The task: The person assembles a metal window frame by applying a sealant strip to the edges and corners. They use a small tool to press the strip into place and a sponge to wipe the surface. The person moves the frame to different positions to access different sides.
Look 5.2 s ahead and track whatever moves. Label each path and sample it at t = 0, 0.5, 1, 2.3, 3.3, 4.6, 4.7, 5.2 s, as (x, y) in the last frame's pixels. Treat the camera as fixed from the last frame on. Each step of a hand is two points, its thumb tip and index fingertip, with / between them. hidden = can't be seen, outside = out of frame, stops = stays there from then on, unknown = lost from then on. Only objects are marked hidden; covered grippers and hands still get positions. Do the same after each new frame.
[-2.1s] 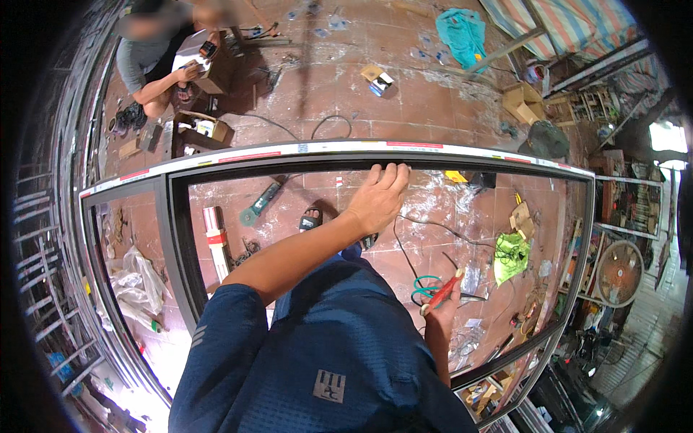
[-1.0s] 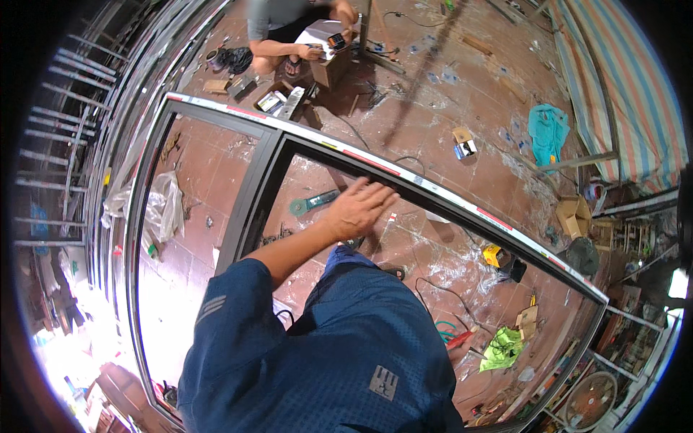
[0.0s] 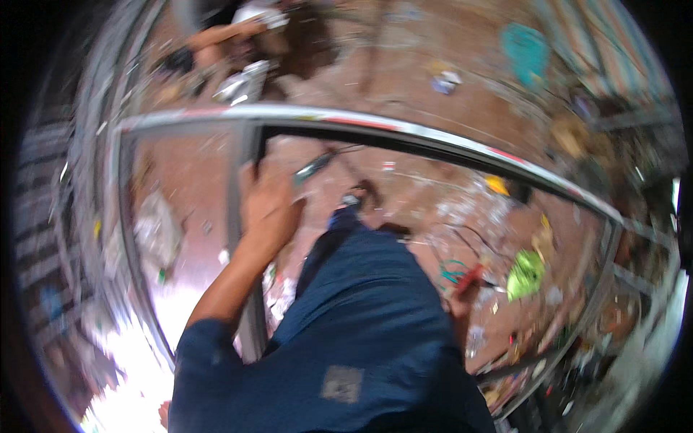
green-handled scissors: (473, 279) (467, 294) (485, 340) (452, 361) (404, 383) (439, 345) (435, 338) (427, 295)
red-handled roller tool: (467, 281) (466, 295) (480, 336) (471, 341) (431, 371) (476, 265) (478, 250) (443, 241)
black rubber seal strip: (483, 260) (485, 276) (495, 335) (443, 368) (416, 387) hidden hidden hidden
left hand: (296, 202)/(286, 169) (423, 256)/(432, 230) (469, 348)/(478, 328) (468, 349)/(457, 348) (427, 372)/(416, 369) (472, 275)/(467, 272) (471, 259)/(468, 252) (442, 241)/(445, 242)
right hand: (482, 275)/(472, 268) (487, 294)/(476, 284) (491, 337)/(478, 328) (464, 363)/(464, 353) (406, 390)/(405, 380) (441, 346)/(438, 342) (439, 334)/(435, 331) (429, 295)/(424, 295)

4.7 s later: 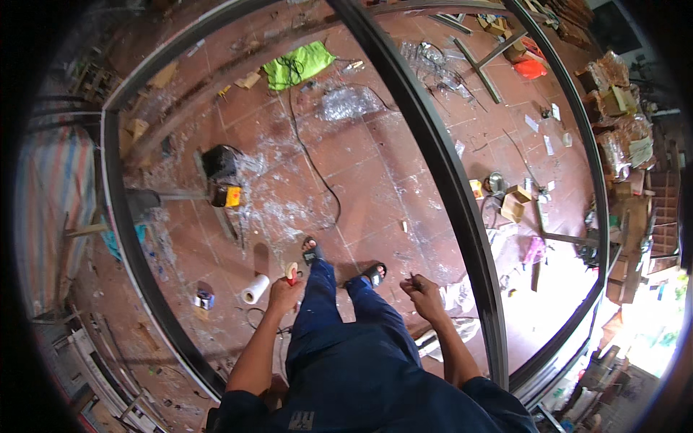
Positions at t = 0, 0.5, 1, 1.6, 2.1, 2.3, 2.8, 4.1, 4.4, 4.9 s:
green-handled scissors: (414, 283) (374, 258) (380, 221) (449, 182) (472, 183) (478, 196) (545, 244) (594, 318) (597, 328) (587, 342)
red-handled roller tool: (291, 277) (313, 280) (343, 265) (351, 221) (437, 154) (453, 155) (496, 160) (499, 181) (529, 189) (529, 190)
black rubber seal strip: hidden hidden (334, 235) (397, 192) (443, 161) (493, 146) (492, 179) (498, 196) (527, 198) (524, 210)
left hand: (305, 283)/(301, 284) (314, 281)/(313, 274) (338, 262)/(335, 258) (353, 220)/(347, 218) (448, 191)/(444, 187) (487, 193)/(485, 186) (498, 174)/(495, 162) (499, 190)/(492, 190) (529, 201)/(521, 201) (527, 199)/(525, 199)
right hand: (405, 286)/(406, 285) (375, 262)/(379, 260) (380, 218)/(380, 223) (450, 176)/(442, 179) (478, 178)/(473, 176) (483, 190)/(480, 188) (547, 238)/(544, 235) (593, 311)/(594, 318) (593, 327)/(597, 328) (580, 344)/(588, 343)

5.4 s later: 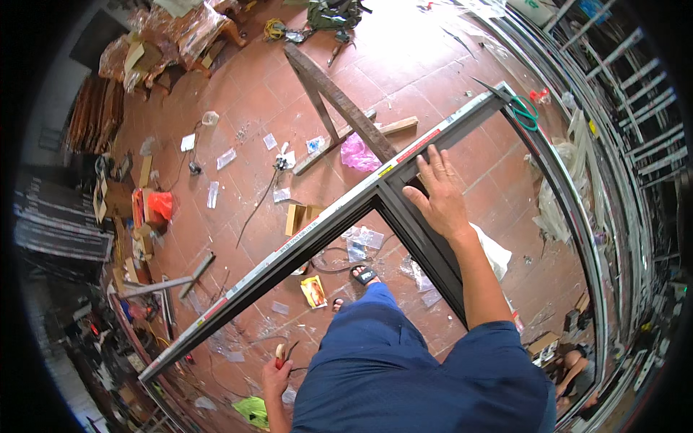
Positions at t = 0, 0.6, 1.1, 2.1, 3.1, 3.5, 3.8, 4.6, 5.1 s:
red-handled roller tool: (279, 359) (248, 238) (228, 244) (219, 237) (275, 239) (273, 236) (273, 244) (275, 242) (275, 236)
black rubber seal strip: (292, 350) (281, 229) (253, 244) (234, 237) (296, 228) (298, 225) (300, 233) (300, 231) (301, 226)
left hand: (290, 362)/(286, 367) (264, 234)/(261, 241) (240, 236)/(237, 246) (231, 231)/(230, 238) (279, 239)/(271, 248) (280, 238)/(272, 248) (280, 242)/(273, 251) (281, 243)/(273, 251) (278, 238)/(273, 245)
right hand: (407, 192)/(421, 159) (448, 294)/(471, 263) (451, 301)/(465, 273) (456, 303)/(463, 272) (388, 136)/(398, 111) (384, 136)/(398, 142) (392, 138)/(403, 149) (393, 138)/(404, 148) (456, 108)/(465, 91)

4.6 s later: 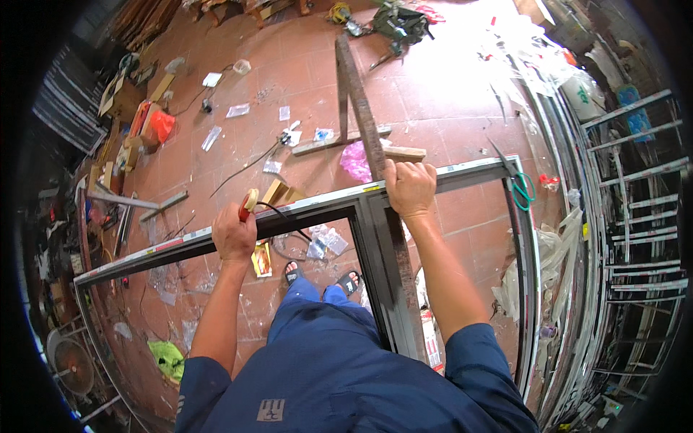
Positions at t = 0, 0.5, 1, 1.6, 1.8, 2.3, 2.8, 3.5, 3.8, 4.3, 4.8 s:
dark metal window frame: (368, 199) (367, 195) (369, 195) (376, 202) (377, 213) (377, 226) (380, 231) (380, 231) (372, 224) (361, 207) (347, 199)
red-handled roller tool: (246, 208) (248, 202) (250, 202) (253, 211) (246, 223) (245, 242) (242, 244) (243, 247) (241, 244) (235, 226) (231, 216)
black rubber seal strip: (272, 208) (275, 204) (277, 204) (278, 215) (271, 224) (257, 234) (258, 238) (257, 238) (257, 238) (267, 224) (264, 215)
left hand: (250, 211)/(241, 215) (250, 205)/(243, 209) (251, 208)/(242, 210) (261, 217)/(246, 218) (258, 229)/(250, 223) (259, 229)/(247, 238) (259, 233)/(244, 240) (256, 235)/(246, 239) (257, 239)/(246, 236) (250, 223)/(246, 223) (248, 215)/(237, 226)
right hand: (391, 162)/(397, 175) (461, 160)/(477, 149) (509, 186)/(520, 164) (467, 184)/(454, 181) (471, 186)/(456, 181) (474, 189)/(454, 186) (477, 190)/(458, 191) (475, 193)/(459, 191) (471, 189)/(457, 186) (461, 180)/(468, 184) (463, 180)/(480, 184)

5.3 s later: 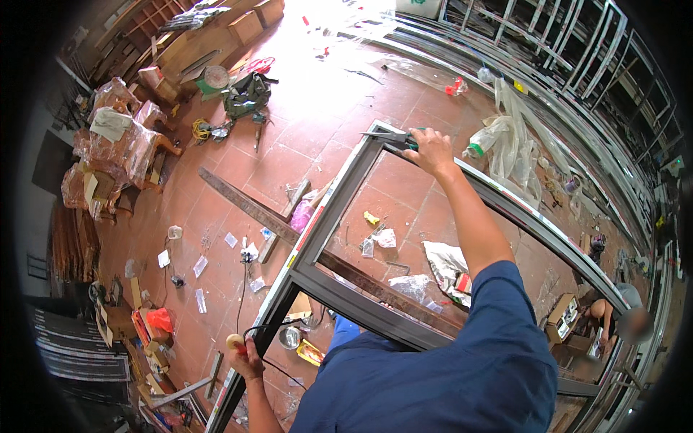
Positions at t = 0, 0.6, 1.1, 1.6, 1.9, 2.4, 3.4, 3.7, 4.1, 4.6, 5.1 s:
green-handled scissors: (405, 139) (468, 171) (467, 169) (466, 169) (472, 177) stops
red-handled roller tool: (238, 345) (237, 343) (240, 343) (243, 342) (243, 342) (247, 340) (248, 341) (246, 340) (245, 342) (251, 353) (251, 356)
black rubber seal strip: (258, 328) (259, 324) (258, 324) (260, 325) (261, 323) (263, 321) (262, 323) (262, 322) (261, 324) (268, 334) (271, 338)
left hand: (247, 337)/(248, 350) (245, 335)/(246, 348) (247, 333)/(247, 347) (250, 335)/(248, 344) (250, 334)/(249, 345) (255, 335)/(252, 343) (255, 335)/(251, 343) (253, 334)/(251, 342) (253, 336)/(251, 344) (258, 343)/(255, 346) (261, 344)/(256, 349)
right hand: (407, 154)/(414, 132) (461, 179)/(475, 163) (455, 183)/(477, 164) (458, 180)/(479, 162) (404, 173)/(398, 144) (386, 171)/(373, 146) (345, 240)/(326, 228) (360, 201)/(363, 175) (323, 258)/(332, 231) (354, 304)/(360, 282) (350, 302)/(359, 283)

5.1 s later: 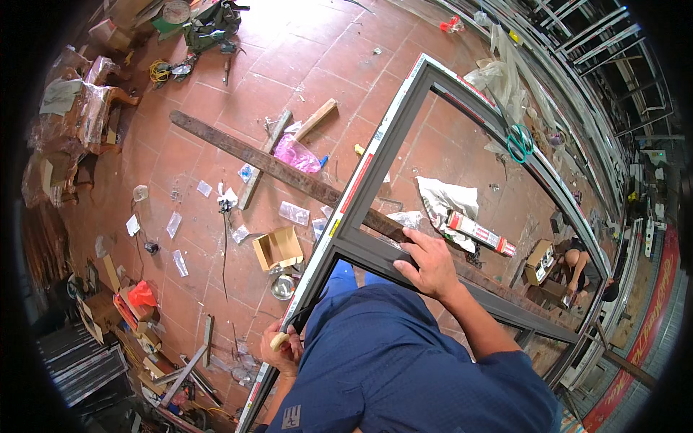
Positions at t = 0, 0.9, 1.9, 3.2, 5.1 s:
dark metal window frame: (342, 238) (333, 235) (317, 228) (339, 239) (346, 243)
red-handled roller tool: (281, 342) (274, 339) (262, 332) (277, 343) (283, 347)
black rubber seal strip: (299, 315) (289, 311) (278, 304) (292, 317) (294, 325)
short dark metal glazing bead: (396, 146) (388, 154) (392, 154) (404, 193) (406, 209)
left hand: (289, 326)/(285, 333) (283, 326)/(278, 327) (273, 321)/(273, 330) (287, 327)/(282, 330) (293, 330)/(288, 340)
right hand: (397, 266)/(404, 242) (390, 148)/(380, 148) (398, 143)/(385, 151) (400, 189)/(400, 190) (397, 200)/(400, 197)

